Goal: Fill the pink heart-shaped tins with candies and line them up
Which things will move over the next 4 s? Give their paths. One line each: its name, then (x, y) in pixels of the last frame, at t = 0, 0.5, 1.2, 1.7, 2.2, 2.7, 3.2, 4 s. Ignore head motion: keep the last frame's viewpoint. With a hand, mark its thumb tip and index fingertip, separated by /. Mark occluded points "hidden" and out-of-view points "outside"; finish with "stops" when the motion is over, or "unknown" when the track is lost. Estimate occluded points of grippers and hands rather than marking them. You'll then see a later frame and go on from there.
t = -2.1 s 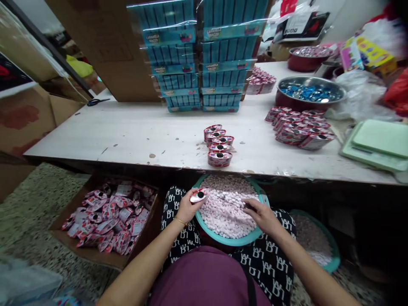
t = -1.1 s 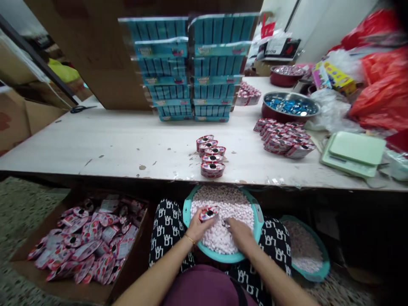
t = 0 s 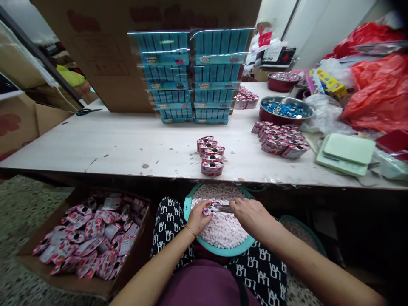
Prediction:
metal candy scoop: (222, 207) (229, 221) (238, 216) (234, 220) (228, 221) hidden hidden hidden
pink candy tin: (208, 209) (210, 210) (202, 209) (213, 173) (217, 171) (215, 169) (230, 145) (223, 140)
pink candy tin: (212, 167) (212, 167) (212, 167) (212, 167) (217, 163) (217, 161) (228, 137) (220, 134)
pink candy tin: (212, 158) (212, 158) (212, 158) (212, 158) (212, 158) (212, 157) (221, 135) (218, 132)
pink candy tin: (215, 150) (215, 150) (215, 150) (215, 150) (215, 150) hidden hidden (223, 126)
pink candy tin: (208, 145) (208, 145) (208, 145) (208, 145) (208, 145) (202, 144) (227, 128) (215, 120)
pink candy tin: (205, 140) (205, 140) (205, 140) (205, 140) (205, 140) (200, 136) (228, 122) (217, 116)
left hand: (210, 216)/(212, 203) (213, 214)/(209, 205) (206, 215)/(205, 202) (213, 182)/(211, 169) (219, 175)/(214, 153) (220, 170)/(217, 150) (232, 144)/(228, 129) (226, 141)/(214, 121)
right hand: (241, 211)/(237, 212) (233, 225)/(229, 220) (250, 222)/(244, 215) (250, 227)/(243, 221) (237, 213)/(232, 204) (200, 142)/(197, 137) (228, 124)/(225, 124) (230, 116)/(226, 118)

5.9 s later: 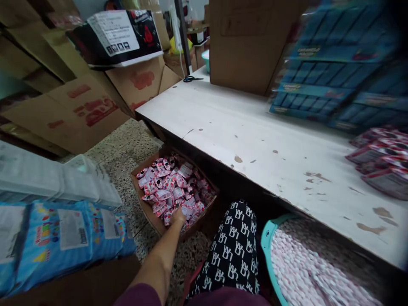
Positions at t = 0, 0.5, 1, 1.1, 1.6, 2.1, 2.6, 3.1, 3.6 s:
metal candy scoop: (326, 291) outside (321, 290) (315, 286) outside (316, 276) (336, 276) (351, 284) (317, 277)
pink candy tin: hidden hidden hidden (191, 200) (300, 254) (333, 277) (311, 261) (315, 263) (320, 269)

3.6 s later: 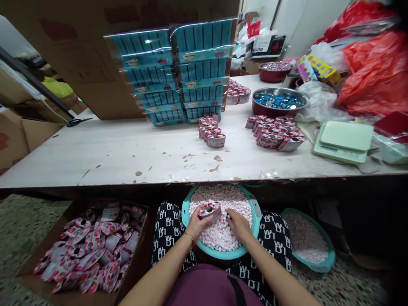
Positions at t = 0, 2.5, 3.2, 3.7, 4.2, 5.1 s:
metal candy scoop: (228, 216) (236, 222) (234, 208) (226, 207) stops
pink candy tin: (210, 212) (212, 148) stops
left hand: (211, 216)/(206, 205) (121, 266)/(113, 266) (201, 209)/(198, 203) (206, 203)/(206, 203) (203, 203)/(204, 202) (194, 207)/(196, 206)
right hand: (229, 219)/(225, 213) (223, 225)/(223, 218) (245, 219)/(239, 210) (237, 216)/(233, 209) (241, 209)/(237, 211) (235, 217)/(231, 210)

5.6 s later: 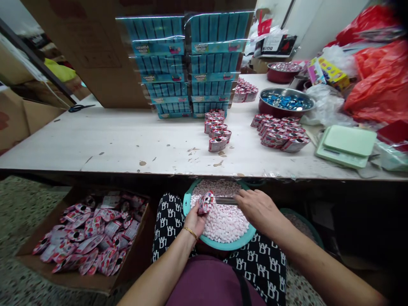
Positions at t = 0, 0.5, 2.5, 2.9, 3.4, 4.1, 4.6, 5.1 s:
metal candy scoop: (226, 200) (227, 217) (234, 216) (227, 210) (224, 207) (239, 207) (237, 203) (230, 214)
pink candy tin: (206, 203) (208, 200) (216, 149) stops
pink candy tin: hidden hidden (108, 235) (189, 209) (209, 210) (210, 204) (210, 206) (203, 203)
left hand: (199, 201)/(201, 200) (200, 198)/(203, 198) (110, 239)/(102, 233) (186, 218)/(186, 200) (210, 214)/(212, 203) (209, 198)/(209, 195) (208, 201)/(210, 198) (200, 200)/(201, 197)
right hand: (242, 204)/(239, 205) (229, 220)/(226, 215) (239, 221)/(235, 216) (230, 215)/(229, 209) (236, 213)/(232, 208) (253, 214)/(247, 207) (256, 208)/(250, 209) (229, 217)/(226, 211)

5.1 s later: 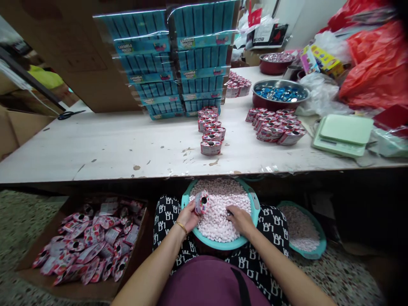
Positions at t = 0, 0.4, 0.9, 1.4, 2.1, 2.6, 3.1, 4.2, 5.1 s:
metal candy scoop: (229, 212) (225, 203) (219, 201) (225, 194) (199, 155) (220, 187) (240, 216) (220, 204) (222, 207)
pink candy tin: (201, 203) (203, 203) (205, 202) (204, 200) (210, 157) stops
pink candy tin: hidden hidden hidden hidden hidden hidden (105, 251) (208, 209) (193, 202)
left hand: (198, 201)/(199, 197) (198, 202)/(200, 197) (200, 202)/(201, 197) (201, 201)/(202, 198) (134, 207)/(132, 204) unknown
right hand: (229, 216)/(225, 210) (237, 209)/(232, 203) (235, 203)/(232, 205) (236, 203)/(233, 198) (214, 162)/(209, 153) unknown

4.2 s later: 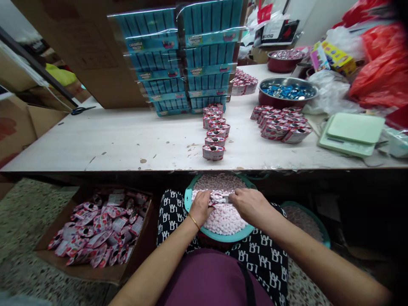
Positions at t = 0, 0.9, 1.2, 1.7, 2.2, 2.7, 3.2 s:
metal candy scoop: (221, 197) (223, 202) (229, 199) (233, 195) (220, 194) (225, 189) (216, 192)
pink candy tin: (210, 202) (196, 195) (197, 196) (205, 194) stops
left hand: (212, 208)/(214, 193) (199, 200)/(194, 192) (201, 201)/(195, 192) (208, 199)/(203, 190) (206, 201)/(206, 191) (207, 200)/(203, 192) (208, 199)/(203, 191)
right hand: (236, 202)/(233, 203) (231, 208)/(228, 203) (239, 205)/(236, 200) (246, 204)/(242, 199) (234, 198)/(231, 195) (239, 193)/(236, 193) (233, 195)/(228, 194)

